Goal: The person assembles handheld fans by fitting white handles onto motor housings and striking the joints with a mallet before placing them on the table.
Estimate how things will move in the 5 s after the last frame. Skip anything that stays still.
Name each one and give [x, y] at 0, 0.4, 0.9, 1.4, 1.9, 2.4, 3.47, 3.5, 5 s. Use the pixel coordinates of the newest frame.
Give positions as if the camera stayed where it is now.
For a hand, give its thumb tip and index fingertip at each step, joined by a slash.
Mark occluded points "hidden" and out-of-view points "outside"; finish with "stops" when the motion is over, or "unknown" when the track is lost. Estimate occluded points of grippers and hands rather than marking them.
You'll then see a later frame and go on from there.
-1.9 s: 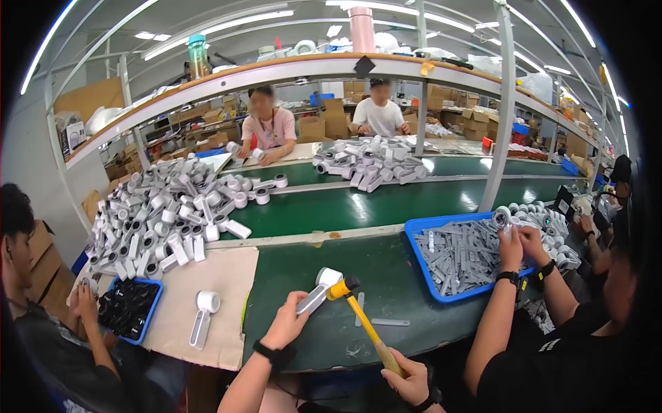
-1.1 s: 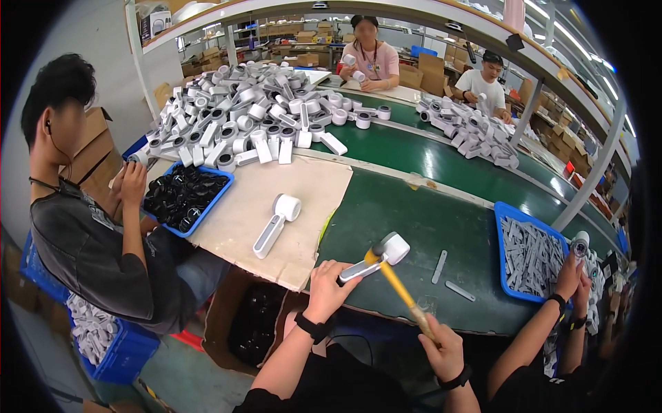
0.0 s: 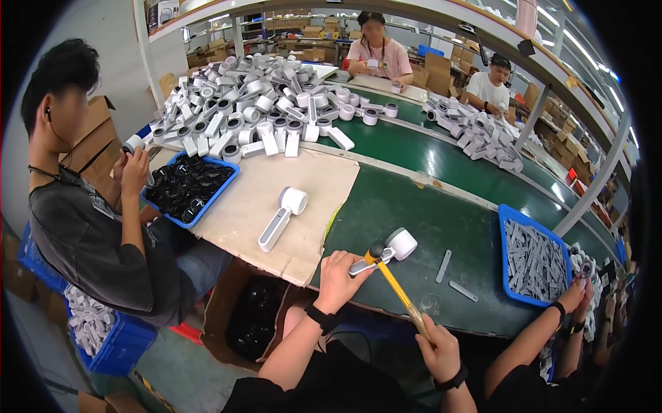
yellow mallet with black tip: [397, 289] [390, 287] [382, 295] [397, 291] [415, 283] [431, 280] [372, 292] [373, 290] [394, 272]
white handheld fan: [385, 254] [379, 259] [379, 259] [380, 259] [381, 259] [369, 254] [360, 252] [361, 252] [351, 247]
left hand: [369, 271]/[362, 263] [357, 279]/[349, 269] [358, 278]/[348, 269] [357, 278]/[350, 270] [357, 277]/[349, 269] [338, 259]/[351, 257] [346, 273]/[335, 267] [346, 272]/[335, 267] [332, 261]/[322, 255]
right hand: [421, 337]/[429, 313] [418, 338]/[422, 313] [413, 341]/[416, 318] [420, 340]/[425, 316] [432, 335]/[440, 311] [434, 340]/[446, 315] [403, 338]/[405, 315] [403, 339]/[405, 315] [411, 321]/[419, 297]

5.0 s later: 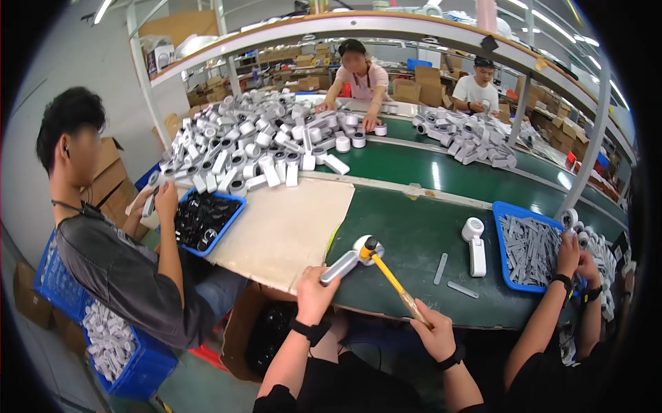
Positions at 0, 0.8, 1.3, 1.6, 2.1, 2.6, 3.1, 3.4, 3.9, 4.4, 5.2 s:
yellow mallet with black tip: [393, 280] [457, 307] [455, 300] [424, 295] [395, 291] [395, 291] [386, 293] [384, 291] [381, 297] [378, 298] [409, 282]
white handheld fan: [350, 260] [273, 234] stops
white handheld fan: [475, 246] [477, 240] [440, 222] [395, 249] [379, 268] stops
left hand: [336, 276]/[327, 271] [479, 285]/[483, 265] [434, 241]/[434, 228] [375, 265]/[373, 251] [363, 281]/[357, 271] [364, 280]/[358, 272] [356, 286]/[348, 278] stops
right hand: [414, 325]/[419, 301] [448, 357]/[464, 335] [450, 353]/[464, 333] [433, 347]/[442, 323] [421, 337]/[425, 313] [421, 335]/[422, 312] [417, 335]/[417, 312] [418, 336]/[416, 313] [416, 335]/[415, 312] [415, 340]/[411, 317] [434, 327]/[435, 306]

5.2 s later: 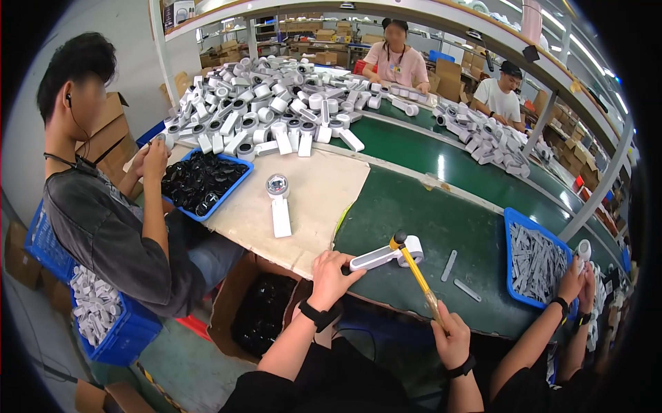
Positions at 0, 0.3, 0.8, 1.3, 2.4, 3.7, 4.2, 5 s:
yellow mallet with black tip: [418, 275] [414, 278] [418, 282] [397, 282] [404, 276] [473, 301] [468, 296] [417, 286]
white handheld fan: [388, 255] [387, 254] [381, 257] [368, 255] [370, 255] [305, 206] stops
white handheld fan: hidden hidden hidden hidden hidden [478, 248] [456, 230] [399, 260]
left hand: [360, 273]/[354, 265] [361, 271]/[354, 262] [346, 254]/[361, 253] [352, 272]/[344, 262] [352, 272]/[343, 263] [476, 295]/[484, 272] [449, 243]/[450, 232] [379, 272]/[375, 261]
right hand: [435, 325]/[441, 303] [432, 327]/[438, 304] [429, 338]/[440, 313] [420, 331]/[427, 308] [421, 325]/[427, 303] [457, 351]/[474, 331] [457, 349]/[473, 328] [435, 338]/[443, 313]

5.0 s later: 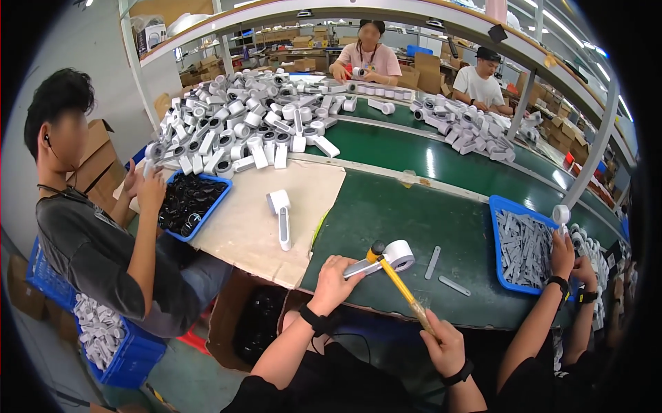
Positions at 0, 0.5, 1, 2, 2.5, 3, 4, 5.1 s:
yellow mallet with black tip: [400, 286] [395, 287] [390, 282] [396, 289] [410, 281] [416, 280] [356, 300] [394, 284]
white handheld fan: [381, 261] [382, 261] [377, 262] [379, 263] [377, 262] [371, 267] [354, 261] [353, 264]
left hand: [362, 275]/[356, 264] [364, 274]/[358, 264] [355, 279]/[347, 270] [356, 280]/[348, 272] [354, 277]/[347, 269] [342, 267]/[348, 262] [339, 279]/[330, 272] [338, 280]/[329, 273]
right hand: [424, 337]/[429, 311] [422, 335]/[424, 312] [418, 335]/[421, 310] [421, 337]/[423, 314] [431, 328]/[435, 304] [427, 336]/[437, 309] [393, 344]/[389, 323] [416, 333]/[419, 310]

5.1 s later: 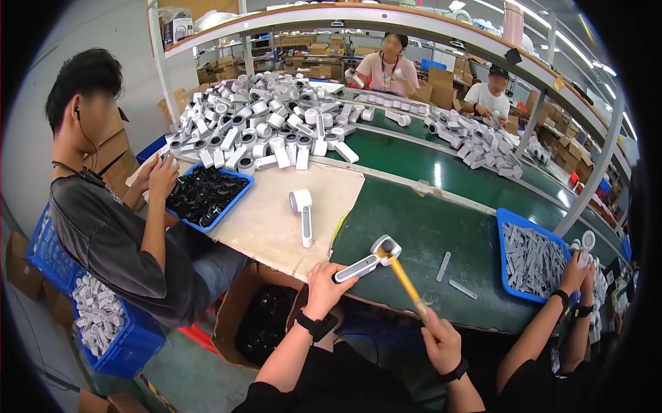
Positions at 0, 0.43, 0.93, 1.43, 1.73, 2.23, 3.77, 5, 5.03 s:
yellow mallet with black tip: [407, 283] [404, 280] [411, 287] [411, 280] [421, 263] [414, 258] [418, 260] [472, 295] [472, 295]
white handheld fan: [369, 262] [369, 261] [366, 248] [306, 210] stops
left hand: [352, 279]/[345, 271] [352, 278]/[346, 266] [345, 264]/[350, 248] [296, 231]/[291, 224] [337, 249]/[331, 242] [366, 264]/[355, 273] [364, 265]/[353, 274] [473, 291]/[477, 270] [471, 290]/[474, 271]
right hand: [425, 330]/[429, 308] [420, 329]/[426, 305] [420, 336]/[430, 314] [421, 329]/[432, 307] [426, 313]/[435, 293] [421, 305]/[430, 285] [422, 307]/[434, 286] [458, 349]/[478, 329] [459, 350]/[478, 330]

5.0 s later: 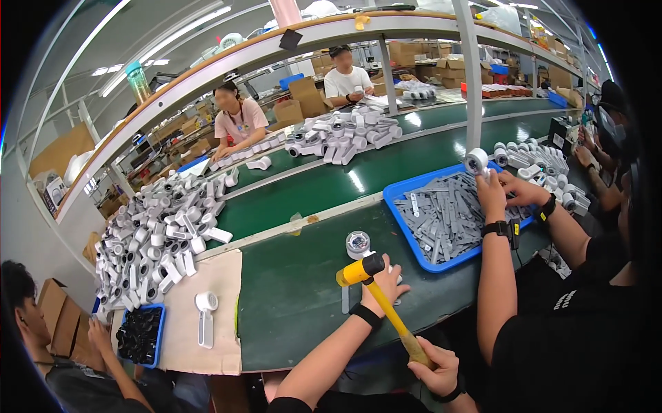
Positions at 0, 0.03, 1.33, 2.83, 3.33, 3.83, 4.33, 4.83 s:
yellow mallet with black tip: [388, 309] [389, 309] [313, 329] [300, 346] [311, 336] [321, 324] [326, 324] [292, 341]
white handheld fan: [367, 256] [367, 256] [289, 318] [287, 319] [287, 322] [286, 321] [271, 321] [273, 328]
left hand: [406, 287]/[397, 267] [404, 287]/[395, 268] [285, 338]/[276, 334] [283, 347]/[272, 345] [282, 346]/[273, 344] [279, 348]/[269, 344] [260, 342]/[262, 336] [271, 349]/[261, 347]
right hand: [409, 365]/[416, 338] [410, 365]/[417, 338] [359, 367]/[348, 346] [354, 373]/[335, 359] [361, 367]/[344, 351] [363, 356]/[349, 338] [365, 362]/[358, 338] [346, 367]/[328, 350]

